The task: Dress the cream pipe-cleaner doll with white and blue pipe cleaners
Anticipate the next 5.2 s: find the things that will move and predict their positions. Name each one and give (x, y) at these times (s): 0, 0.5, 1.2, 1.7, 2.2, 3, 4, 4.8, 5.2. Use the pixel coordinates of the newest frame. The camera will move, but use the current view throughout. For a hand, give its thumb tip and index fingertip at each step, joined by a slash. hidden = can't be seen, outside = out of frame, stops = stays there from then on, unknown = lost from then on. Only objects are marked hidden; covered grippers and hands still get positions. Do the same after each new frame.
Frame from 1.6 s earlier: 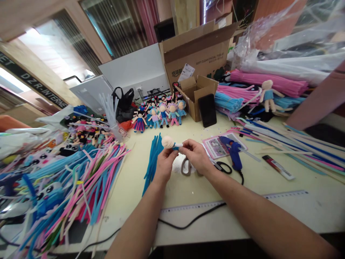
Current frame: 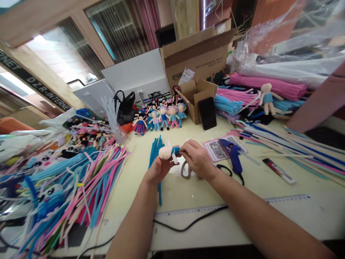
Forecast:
blue hot glue gun: (233, 151) (233, 151) (233, 151) (233, 151) (230, 141) (198, 152) stops
left hand: (160, 160)/(176, 148) (175, 157)/(177, 152) (174, 155)/(173, 150) (177, 153)/(175, 147) stops
right hand: (182, 150)/(180, 155) (179, 157)/(179, 160) (217, 151)/(214, 144) (236, 157)/(235, 144) (221, 146)/(220, 144) (192, 157)/(198, 160) stops

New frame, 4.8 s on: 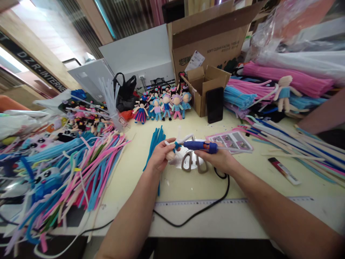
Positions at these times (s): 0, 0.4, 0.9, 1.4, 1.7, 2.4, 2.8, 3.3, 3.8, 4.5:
right hand: (195, 151)/(199, 153) (196, 151)/(199, 154) (195, 151)/(199, 154) (195, 151)/(198, 153) (195, 151)/(198, 153) (195, 151)/(197, 153) (195, 151)/(197, 153) (195, 151)/(196, 152) (194, 152)/(193, 149) (194, 152)/(192, 148)

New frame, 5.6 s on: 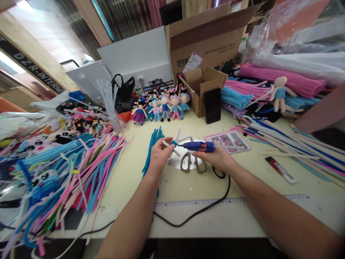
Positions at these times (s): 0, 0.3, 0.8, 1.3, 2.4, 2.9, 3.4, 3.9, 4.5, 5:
blue hot glue gun: (200, 146) (200, 146) (200, 146) (201, 146) hidden (239, 144) stops
black-handled scissors: (218, 172) (218, 172) (218, 172) (218, 172) (218, 172) (218, 172) (218, 172) (208, 164) (203, 159) (202, 166)
left hand: (175, 145)/(172, 139) (175, 145)/(172, 139) (176, 145)/(172, 139) (176, 145)/(172, 139) (176, 144)/(172, 139) (176, 146)/(174, 141) (175, 149)/(173, 143) (167, 144)/(165, 139) stops

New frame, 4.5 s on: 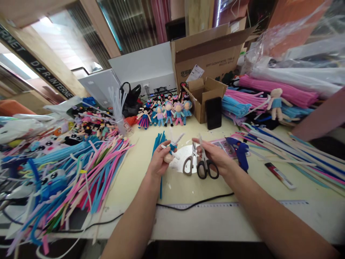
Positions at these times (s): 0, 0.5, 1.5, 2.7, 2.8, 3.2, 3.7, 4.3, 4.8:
black-handled scissors: (205, 161) (204, 167) (202, 169) (195, 169) (195, 169) (197, 170) stops
left hand: (172, 147)/(170, 142) (173, 147)/(171, 142) (172, 147)/(169, 142) (174, 147)/(170, 141) (174, 147)/(170, 141) (175, 148)/(171, 142) (175, 149)/(172, 142) (177, 150)/(175, 145) (178, 151)/(176, 147)
right hand: (201, 142)/(196, 139) (194, 146)/(189, 148) (193, 153)/(192, 153) (187, 159)/(182, 152) stops

